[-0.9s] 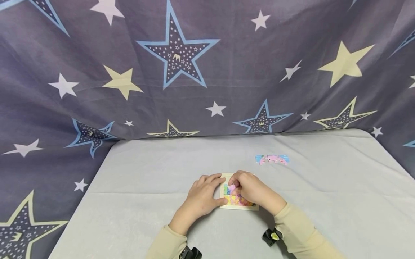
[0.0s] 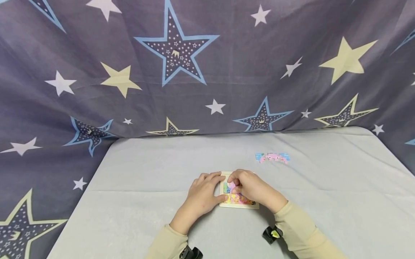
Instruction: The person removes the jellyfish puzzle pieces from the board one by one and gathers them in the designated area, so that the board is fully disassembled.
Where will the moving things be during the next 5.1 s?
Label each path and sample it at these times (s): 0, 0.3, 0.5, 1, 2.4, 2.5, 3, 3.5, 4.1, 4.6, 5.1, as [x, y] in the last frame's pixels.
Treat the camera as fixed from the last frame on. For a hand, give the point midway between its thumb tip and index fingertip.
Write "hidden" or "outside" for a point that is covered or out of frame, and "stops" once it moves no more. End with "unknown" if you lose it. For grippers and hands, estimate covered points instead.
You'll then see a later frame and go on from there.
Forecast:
green and pink puzzle piece: [229, 187] [229, 187] [229, 187] [229, 187] [236, 179] [238, 177] [248, 169] [261, 165] stops
right hand: [228, 187] [228, 186] [229, 187] [228, 186] [235, 175] [236, 174] [246, 166] [258, 161] [259, 163] [258, 164] [254, 163]

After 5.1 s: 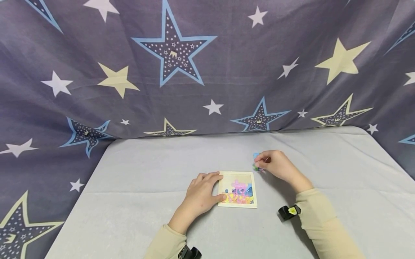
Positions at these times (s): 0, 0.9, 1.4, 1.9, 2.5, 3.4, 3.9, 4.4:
pink and purple puzzle piece: [237, 188] [237, 188] [237, 187] [237, 186] [238, 186] [238, 182] [247, 173] [259, 167]
right hand: [251, 163] [233, 185] [233, 186] [233, 186] [234, 185] [235, 179] [244, 171] [256, 165]

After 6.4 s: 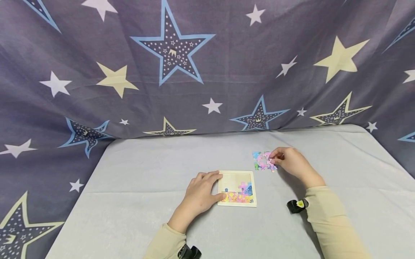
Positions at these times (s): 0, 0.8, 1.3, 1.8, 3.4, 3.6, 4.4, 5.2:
right hand: [266, 159] [265, 158] [254, 164] [243, 175] [241, 188] stops

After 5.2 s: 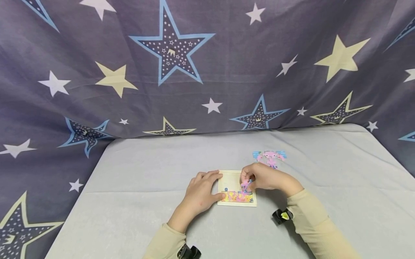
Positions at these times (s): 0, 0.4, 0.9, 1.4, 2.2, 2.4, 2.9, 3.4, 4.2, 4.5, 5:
pink and blue puzzle piece: [246, 184] [246, 182] [259, 169] [266, 162] [283, 158] [285, 161] [285, 164] stops
right hand: [242, 188] [241, 185] [251, 172] [262, 164] [277, 159] [279, 160] [278, 162] [277, 162] [277, 161] [275, 158] [252, 164]

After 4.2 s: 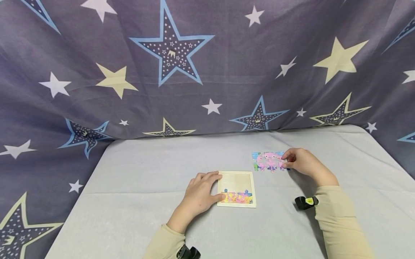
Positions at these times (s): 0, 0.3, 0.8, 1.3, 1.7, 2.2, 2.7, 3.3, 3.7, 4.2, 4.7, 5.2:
yellow corner puzzle piece: [226, 197] [226, 197] [226, 197] [226, 197] [226, 197] [226, 197] [225, 197] [227, 197] [228, 196] [235, 187] [255, 178] [261, 177]
right hand: [277, 162] [275, 159] [252, 165] [236, 178] [227, 190] [224, 195] [224, 195] [224, 193] [224, 191] [233, 181] [252, 172] [256, 170]

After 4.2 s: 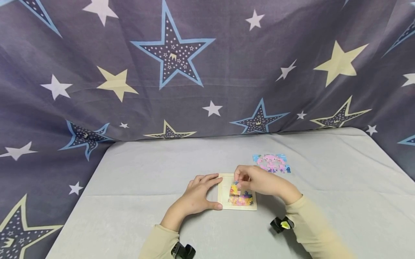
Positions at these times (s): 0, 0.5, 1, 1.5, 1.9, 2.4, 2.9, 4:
yellow corner puzzle piece: [235, 189] [255, 180] [261, 180] [262, 179] [262, 178] hidden hidden [262, 177]
right hand: [234, 184] [252, 174] [256, 172] [257, 174] [256, 172] [242, 179] [233, 194] [232, 200]

